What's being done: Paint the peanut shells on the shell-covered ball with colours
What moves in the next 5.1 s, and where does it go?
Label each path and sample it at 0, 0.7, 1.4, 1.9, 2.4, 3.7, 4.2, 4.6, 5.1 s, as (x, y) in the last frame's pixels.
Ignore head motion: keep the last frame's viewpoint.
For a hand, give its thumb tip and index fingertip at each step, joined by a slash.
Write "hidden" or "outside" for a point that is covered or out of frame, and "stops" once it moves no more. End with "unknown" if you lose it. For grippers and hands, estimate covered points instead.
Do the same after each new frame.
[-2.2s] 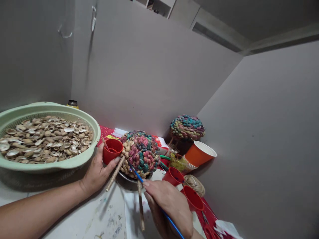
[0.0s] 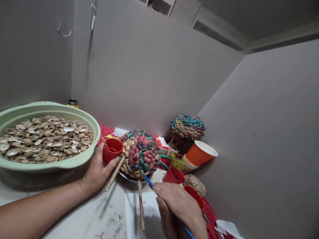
blue paintbrush: (167, 204) (168, 205) (174, 201) (171, 200) (213, 223) (221, 184) (203, 182) (215, 181) (230, 180)
red paint cup with wooden stick: (113, 151) (112, 151) (113, 151) (112, 150) (110, 147) outside (197, 220) (189, 206) (194, 198)
red cup of dark paint: (195, 197) (195, 197) (195, 197) (195, 197) hidden (210, 208) (199, 197) (211, 196) (225, 194)
left hand: (117, 155)/(112, 144) (117, 155)/(111, 144) (117, 155)/(111, 144) (117, 155)/(111, 144) (115, 152)/(108, 141) outside/(168, 209) (196, 223)/(173, 192) (187, 206)/(172, 188) (189, 201)/(183, 187)
right hand: (160, 195)/(151, 192) (161, 197)/(151, 193) (178, 207)/(164, 196) (165, 194)/(155, 187) (196, 213)/(183, 197) (204, 179)/(208, 170) (191, 181)/(195, 170) unknown

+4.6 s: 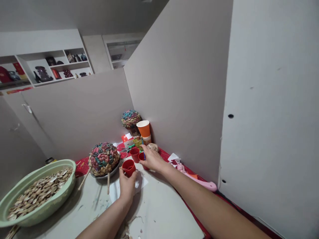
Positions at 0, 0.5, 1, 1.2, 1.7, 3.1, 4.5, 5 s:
blue paintbrush: (145, 145) (148, 140) (151, 140) (151, 139) (150, 140) (132, 167) (131, 172) (131, 172)
red paint cup with wooden stick: (129, 168) (138, 162) (144, 160) stops
red cup of dark paint: (144, 154) (146, 149) (148, 147) (148, 147) (147, 148) (130, 173) (128, 177) (128, 176)
shell-covered ball with stick legs: (104, 159) (104, 159) (104, 159) (104, 159) (104, 159) (99, 168) (97, 167) (96, 168)
left hand: (137, 169)/(129, 166) (144, 165)/(138, 161) (149, 160)/(145, 158) (149, 167)/(141, 159) (136, 198)/(131, 193) (85, 185)/(86, 185) (73, 187)/(73, 193) (62, 172)/(66, 178)

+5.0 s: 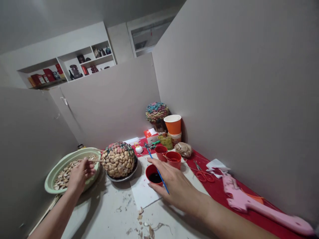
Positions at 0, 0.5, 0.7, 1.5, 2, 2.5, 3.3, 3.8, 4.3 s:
blue paintbrush: (158, 171) (159, 173) (158, 174) (154, 187) (155, 183) hidden hidden hidden hidden
red cup of dark paint: (154, 176) (155, 176) (154, 177) (148, 192) (141, 190) (139, 189) (142, 193) (144, 191) (141, 194)
right hand: (153, 181)/(146, 161) (153, 182)/(146, 162) (153, 183)/(145, 162) (148, 204)/(139, 173) (149, 198)/(141, 174) unknown

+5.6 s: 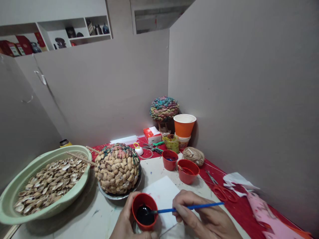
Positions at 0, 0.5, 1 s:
blue paintbrush: hidden (186, 200) (168, 185)
red cup of dark paint: (145, 212) (142, 208) (139, 207)
left hand: (157, 233)/(149, 202) (154, 227)/(145, 198) (150, 222)/(140, 195)

